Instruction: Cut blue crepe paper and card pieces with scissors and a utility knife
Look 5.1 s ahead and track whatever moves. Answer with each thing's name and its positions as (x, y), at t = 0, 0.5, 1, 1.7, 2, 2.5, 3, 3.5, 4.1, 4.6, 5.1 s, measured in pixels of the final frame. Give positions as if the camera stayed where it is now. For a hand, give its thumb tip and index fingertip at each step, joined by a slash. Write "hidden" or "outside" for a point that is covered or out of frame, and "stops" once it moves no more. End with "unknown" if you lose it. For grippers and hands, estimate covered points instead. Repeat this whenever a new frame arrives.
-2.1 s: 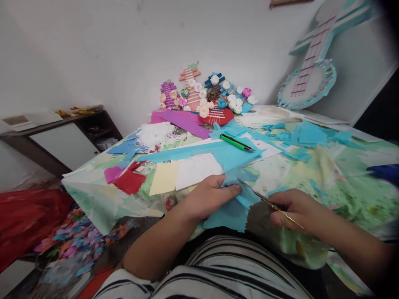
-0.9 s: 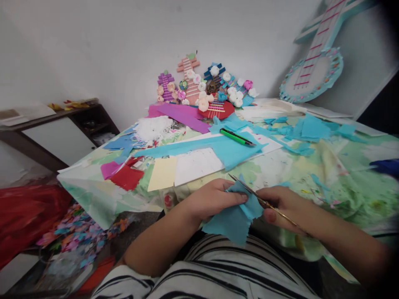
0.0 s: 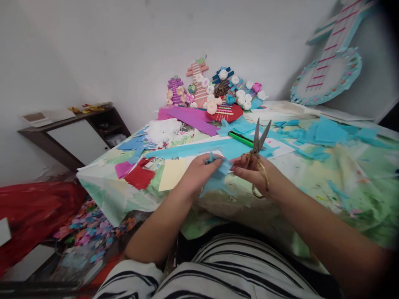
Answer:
gold-handled scissors: (255, 153) (275, 142) (289, 169) (284, 176) (289, 178) (289, 178) (285, 182) (281, 185) (274, 190) (273, 191) (269, 191)
small blue crepe paper piece: (218, 176) (231, 182) (227, 177) (228, 184) (227, 182) (235, 186) (226, 186) (236, 195) (235, 201) (239, 201) (240, 206)
left hand: (224, 159)/(223, 159) (237, 168)/(236, 167) (229, 159)/(228, 161) (234, 162)/(231, 167) (232, 161)/(231, 166) (241, 165)/(241, 170) (230, 164)/(229, 171) (242, 178)/(240, 183) (244, 181)/(242, 188) (248, 182)/(248, 191) (246, 183)/(245, 192)
right hand: (234, 167)/(242, 165) (248, 157)/(259, 154) (279, 185)/(287, 185) (275, 193)/(295, 194) (279, 197)/(305, 197) (289, 200)/(305, 200) unknown

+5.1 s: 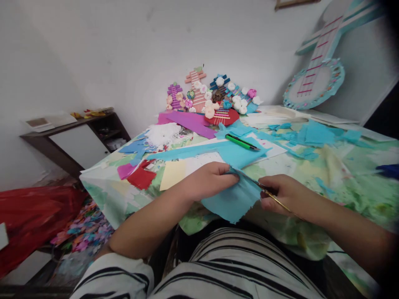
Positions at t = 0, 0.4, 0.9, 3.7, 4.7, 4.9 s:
gold-handled scissors: (261, 187) (268, 182) hidden (253, 143) (251, 132) (267, 131)
small blue crepe paper piece: (234, 199) (240, 194) (245, 193) hidden hidden hidden
green utility knife: (242, 142) (242, 142) (242, 142) (242, 142) (241, 133) (258, 132)
left hand: (239, 178)/(238, 187) (243, 177)/(242, 184) (242, 173)/(244, 175) unknown
right hand: (256, 203)/(266, 201) (265, 194)/(274, 199) unknown

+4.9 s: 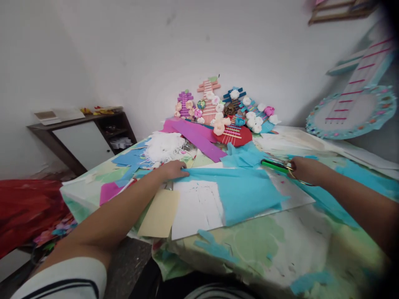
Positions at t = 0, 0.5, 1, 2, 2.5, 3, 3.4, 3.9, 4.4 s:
gold-handled scissors: (288, 167) (268, 172) (268, 180) (251, 201) (247, 193) (257, 183) (243, 201) (259, 218) (243, 185)
large blue crepe paper sheet with long strip: (244, 189) (249, 192) (246, 191) (235, 189) (235, 185) (239, 189) (235, 186) (243, 200) (247, 203)
green utility knife: (277, 167) (275, 166) (295, 180) stops
left hand: (189, 174)/(186, 169) (226, 211)/(221, 189) (214, 212)/(218, 189) (221, 214)/(221, 213) (226, 190)/(224, 185) (229, 192)/(226, 197) (229, 195)/(223, 199) (233, 240)/(237, 202) (218, 183)/(211, 169)
right hand: (289, 172)/(292, 173) (265, 177)/(273, 180) (264, 189)/(269, 188) (251, 218)/(250, 200) (249, 195)/(248, 194) (249, 199)/(256, 191) (248, 202)/(244, 198) (264, 221)/(262, 223) (242, 194)/(244, 188)

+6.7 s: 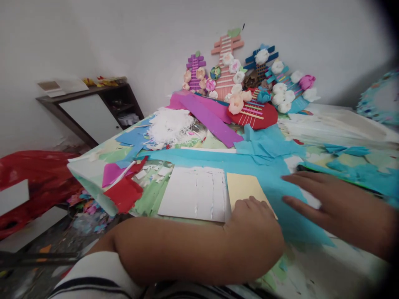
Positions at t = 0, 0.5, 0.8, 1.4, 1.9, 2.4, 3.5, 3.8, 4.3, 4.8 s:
gold-handled scissors: (316, 187) (304, 184) stops
pale yellow card: (249, 196) (242, 202) (243, 202) (243, 205) (241, 208) (240, 211) (241, 196) stops
left hand: (267, 224)/(266, 204) (247, 234)/(232, 233) (244, 242)/(230, 239) (220, 180)/(217, 177) (219, 175)/(219, 172) stops
right hand: (286, 196)/(281, 179) (243, 203)/(240, 180) (241, 197)/(240, 179) (231, 191)/(234, 180) (233, 181)/(236, 181) (231, 196)/(233, 184) (231, 172)/(231, 173) stops

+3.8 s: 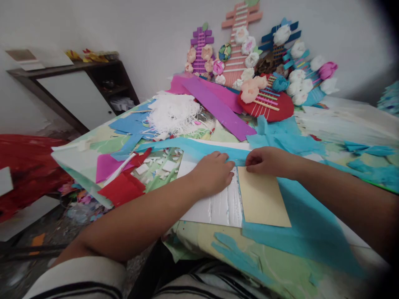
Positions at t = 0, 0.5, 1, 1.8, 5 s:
green utility knife: (368, 181) (368, 181) (368, 181) (368, 181) (343, 110)
left hand: (233, 173)/(232, 167) (233, 173)/(232, 166) (233, 174)/(231, 166) (231, 176)/(236, 170) (273, 221)/(261, 190)
right hand: (249, 168)/(247, 170) (248, 167)/(246, 168) (246, 166)/(245, 167) (249, 182)/(245, 171) (323, 96)/(303, 112)

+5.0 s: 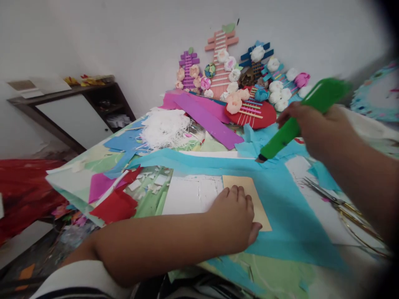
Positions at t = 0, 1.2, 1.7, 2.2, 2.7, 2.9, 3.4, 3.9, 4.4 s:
green utility knife: (299, 121) (238, 127) (251, 142) (251, 139) (261, 143) (265, 145) (267, 150) stops
right hand: (285, 109)/(274, 122) (243, 139)/(242, 135) (240, 142)/(233, 148) (234, 150)/(232, 150) (236, 159)/(241, 152) (233, 164)/(239, 155) (227, 170)/(229, 166) (226, 171)/(227, 172) (228, 169)/(228, 161)

